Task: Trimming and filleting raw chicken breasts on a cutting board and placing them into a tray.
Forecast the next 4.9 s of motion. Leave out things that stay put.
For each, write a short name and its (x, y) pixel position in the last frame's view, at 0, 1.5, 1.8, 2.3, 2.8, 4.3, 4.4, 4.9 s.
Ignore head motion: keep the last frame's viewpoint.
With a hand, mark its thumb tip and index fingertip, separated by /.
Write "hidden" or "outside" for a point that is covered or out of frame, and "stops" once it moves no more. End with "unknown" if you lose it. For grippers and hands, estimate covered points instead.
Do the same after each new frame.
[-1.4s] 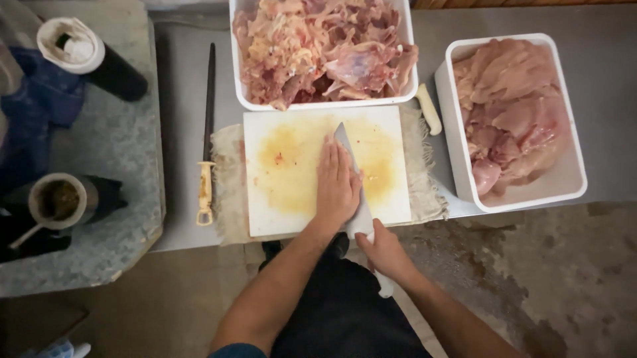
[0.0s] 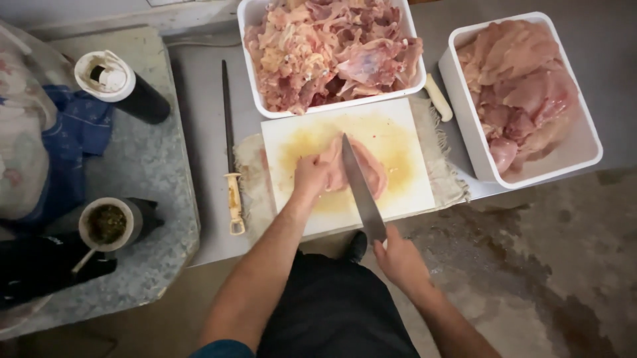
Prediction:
large white-handled knife: (366, 204) (440, 265) (467, 221) (416, 165) (409, 164) (371, 233) (372, 234) (401, 280)
large chicken breast piece: (366, 171) (381, 173) (416, 173) (371, 180) (402, 174) (397, 172) (397, 173) (394, 179)
small chicken breast piece: (333, 167) (296, 167) stops
left hand: (330, 163)/(328, 172) (383, 202)/(379, 196) (412, 177)/(427, 168) (341, 194)/(336, 192) (401, 197)/(405, 165) (403, 215)/(395, 165) (403, 215)/(395, 165) (382, 185)/(385, 172)
right hand: (377, 243)/(385, 241) (448, 311)/(454, 305) (467, 262)/(462, 262) (413, 187)/(418, 193) (401, 183)/(414, 191) (371, 262)/(386, 246) (374, 268)/(388, 248) (420, 316)/(426, 299)

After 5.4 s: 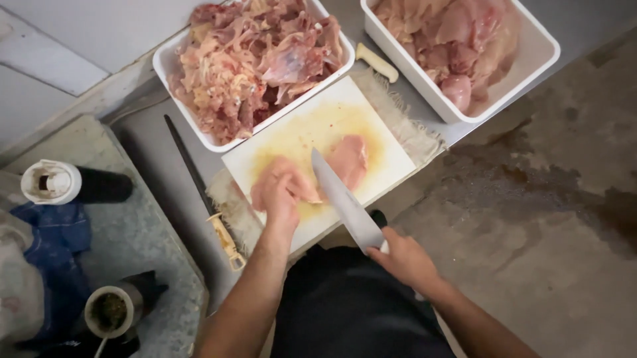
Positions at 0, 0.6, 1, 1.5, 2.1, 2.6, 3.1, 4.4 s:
large white-handled knife: (356, 219) (383, 264) (402, 224) (380, 138) (383, 148) (382, 189) (388, 217) (372, 212)
large chicken breast piece: (345, 164) (345, 164) (345, 164) (360, 156) (361, 155) (357, 160) (363, 156) (356, 160)
long thin chicken slice: (292, 179) (294, 165) (329, 132) (332, 126) stops
left hand: (288, 173)/(286, 168) (294, 151)/(300, 146) (340, 119)/(297, 123) (377, 161)/(365, 137) (392, 166)/(365, 135) (394, 169)/(366, 135) (379, 162)/(367, 135) (307, 162)/(311, 168)
right hand: (371, 252)/(388, 244) (404, 298)/(417, 290) (421, 262)/(435, 261) (377, 157)/(393, 161) (383, 172)/(399, 175) (380, 216)/(398, 206) (400, 250)/(411, 235) (391, 247)/(406, 242)

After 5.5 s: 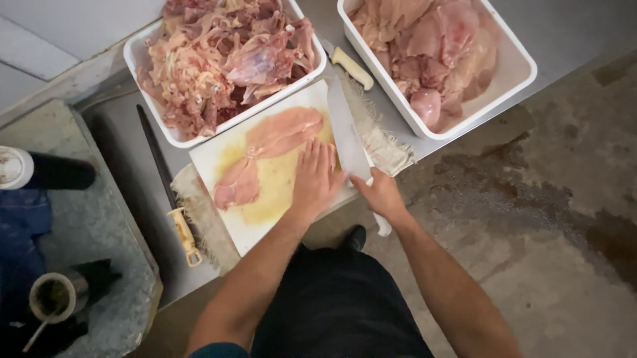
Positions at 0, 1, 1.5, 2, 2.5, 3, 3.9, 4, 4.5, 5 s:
large white-handled knife: (351, 154) (351, 196) (360, 236) (348, 216) (337, 212) (344, 237) (401, 243) (400, 236) (373, 177) (375, 179)
large chicken breast piece: (321, 166) (322, 161) (321, 162) (318, 166) (319, 163) (312, 164) (320, 174) (329, 170) (345, 158) (341, 159)
short chicken fillet: hidden hidden hidden (295, 174) (295, 173) (279, 175) (276, 135) stops
left hand: (347, 172)/(327, 145) (358, 173)/(331, 140) (340, 165)/(328, 142) (283, 168)/(287, 162) (282, 161)/(286, 163) (261, 162)/(268, 172) (323, 173)/(323, 157) (331, 146)/(325, 162) (339, 174)/(327, 165) (368, 178)/(336, 148)
right hand: (348, 181)/(368, 184) (345, 218)/(366, 216) (373, 267)/(384, 261) (365, 254)/(374, 247) (347, 246)/(364, 245) (359, 277)/(373, 277) (410, 286)/(427, 297) (410, 279)/(425, 286) (373, 199)/(381, 208) (377, 200)/(389, 209)

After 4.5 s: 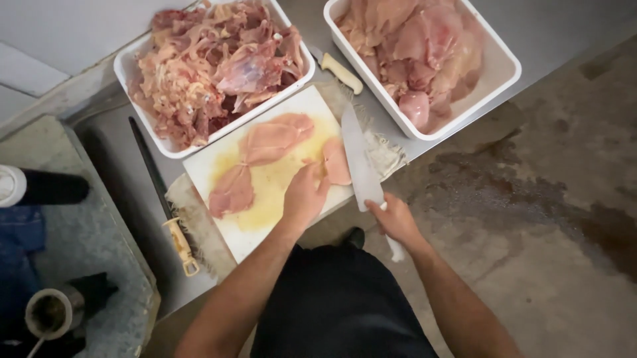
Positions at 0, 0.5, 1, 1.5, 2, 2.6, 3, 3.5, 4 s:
large white-handled knife: (365, 179) (367, 181) (365, 192) (364, 211) (364, 227) (379, 224) (405, 228) (427, 234) (428, 230)
large chicken breast piece: (336, 161) (333, 163) (330, 163) (332, 162) (339, 160) (329, 165) (338, 163) (294, 133) (296, 135)
left hand: (331, 177)/(320, 169) (360, 180)/(328, 152) (362, 181)/(326, 150) (360, 183)/(325, 151) (351, 179)/(324, 154) (312, 170)/(310, 174) (339, 184)/(343, 174) (289, 139)/(285, 124) (301, 136)/(294, 138)
right hand: (366, 201)/(375, 210) (370, 202)/(383, 210) (363, 215)/(378, 225) (361, 233)/(379, 241) (367, 251)/(383, 252) (391, 248)/(394, 250) (414, 255)/(417, 253) (434, 264)/(445, 277) (428, 262)/(435, 274)

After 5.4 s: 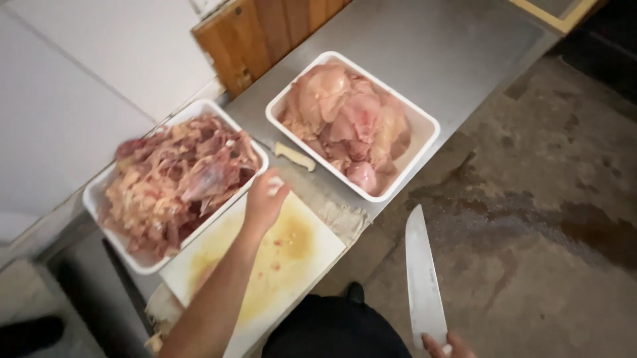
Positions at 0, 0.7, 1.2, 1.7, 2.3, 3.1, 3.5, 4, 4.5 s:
large white-handled knife: hidden (385, 268) (383, 284) (362, 302) (289, 294) (309, 311) (356, 340) (397, 325) (413, 323)
small chicken breast piece: hidden (219, 284) (240, 294) (251, 272) (248, 274) (244, 276) (246, 273) (280, 237) (307, 125)
left hand: (286, 184)/(278, 173) (214, 299)/(210, 297) (232, 307)/(229, 292) (246, 272)/(246, 268) (248, 282)/(247, 272) (245, 280)/(245, 270) (254, 289)/(251, 281) (284, 243)/(280, 241) (311, 139)/(312, 134)

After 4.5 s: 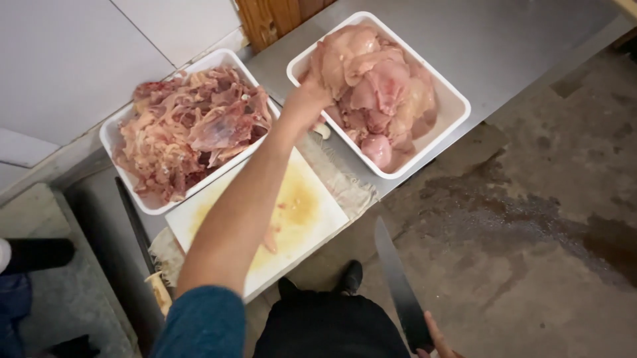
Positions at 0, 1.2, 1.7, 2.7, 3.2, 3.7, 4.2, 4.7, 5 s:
large white-handled knife: (406, 303) (306, 248) (281, 263) (285, 243) (284, 234) (280, 235) (284, 247) (291, 273) (291, 283)
narrow chicken strip: (270, 239) (260, 231) (258, 226) (260, 233) (260, 233) (259, 226) stops
left hand: (327, 96)/(328, 92) (263, 243)/(267, 244) (252, 264)/(259, 263) (161, 172)/(155, 142) (247, 222)/(243, 206) (291, 252)/(258, 219) stops
right hand: (422, 352)/(429, 311) (325, 289)/(328, 250) (313, 300)/(301, 269) (299, 274)/(304, 241) (290, 265)/(298, 235) (286, 265)/(295, 236) (291, 284)/(299, 253) (295, 304)/(301, 268) (302, 318)/(303, 280)

